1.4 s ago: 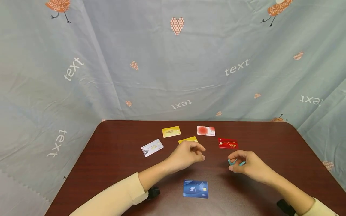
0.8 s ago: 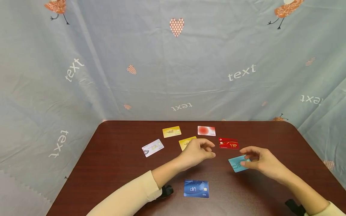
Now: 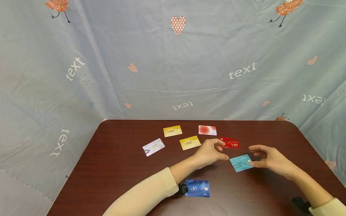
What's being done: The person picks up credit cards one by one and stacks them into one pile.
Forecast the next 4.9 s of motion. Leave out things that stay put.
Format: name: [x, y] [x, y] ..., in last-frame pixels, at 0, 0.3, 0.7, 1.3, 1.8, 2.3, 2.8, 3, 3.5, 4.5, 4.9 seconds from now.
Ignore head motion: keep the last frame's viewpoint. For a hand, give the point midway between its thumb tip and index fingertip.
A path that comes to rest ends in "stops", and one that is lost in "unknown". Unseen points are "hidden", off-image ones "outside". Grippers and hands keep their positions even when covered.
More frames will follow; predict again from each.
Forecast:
left hand: [219, 152] [222, 152] [221, 156] [225, 157] [223, 157] [225, 159] [226, 160] [226, 160] [225, 160] [225, 157] [225, 156]

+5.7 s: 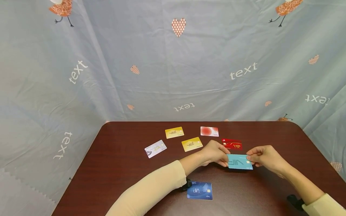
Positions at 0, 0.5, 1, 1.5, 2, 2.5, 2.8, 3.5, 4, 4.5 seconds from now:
teal VIP card: [240, 162] [234, 162] [230, 163] [225, 163] [221, 166] [216, 169] [214, 169] [208, 172] [204, 175] [201, 180]
left hand: [222, 158] [217, 157] [212, 158] [208, 158] [203, 161] [199, 162] [197, 164] [191, 166] [187, 169] [184, 174]
right hand: [238, 156] [233, 157] [229, 157] [224, 159] [220, 161] [215, 163] [213, 164] [207, 166] [204, 169] [201, 174]

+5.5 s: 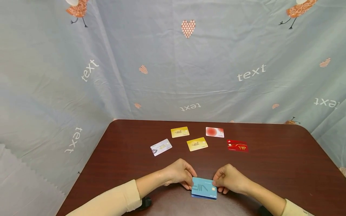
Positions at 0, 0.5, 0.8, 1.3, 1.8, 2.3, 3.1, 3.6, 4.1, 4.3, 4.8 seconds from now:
left hand: [188, 181] [187, 184] [187, 184] [187, 185] [187, 185] [187, 184] [186, 169] [182, 152] [180, 143] [179, 141] [181, 140]
right hand: [205, 183] [205, 184] [204, 184] [204, 185] [204, 185] [205, 185] [205, 170] [206, 156] [203, 146] [202, 143] [199, 140]

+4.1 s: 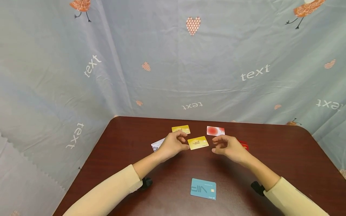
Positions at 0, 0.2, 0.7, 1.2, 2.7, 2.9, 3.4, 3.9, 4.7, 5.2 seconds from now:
right hand: [205, 145] [203, 142] [200, 138] [199, 138] [196, 141] [196, 142] [196, 142] [196, 138] stops

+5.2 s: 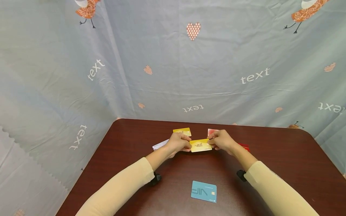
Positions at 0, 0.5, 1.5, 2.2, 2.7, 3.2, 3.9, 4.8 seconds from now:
yellow card: [201, 145] [201, 146] [202, 154] [203, 161] [203, 166] [204, 173] [204, 182] [204, 190]
left hand: [185, 143] [185, 143] [185, 150] [186, 157] [187, 162] [188, 167] [188, 175] [188, 183]
right hand: [200, 140] [201, 142] [202, 150] [203, 157] [203, 162] [204, 168] [205, 177] [205, 186]

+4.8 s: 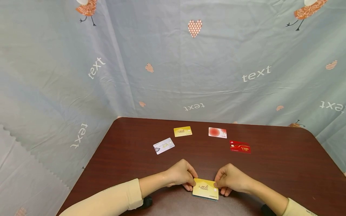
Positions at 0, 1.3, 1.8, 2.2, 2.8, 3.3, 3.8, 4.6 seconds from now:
left hand: [189, 182] [189, 183] [188, 182] [188, 178] [177, 162] [165, 151] [154, 145] [148, 145]
right hand: [206, 184] [207, 186] [207, 186] [205, 179] [199, 165] [191, 157] [182, 150] [170, 143]

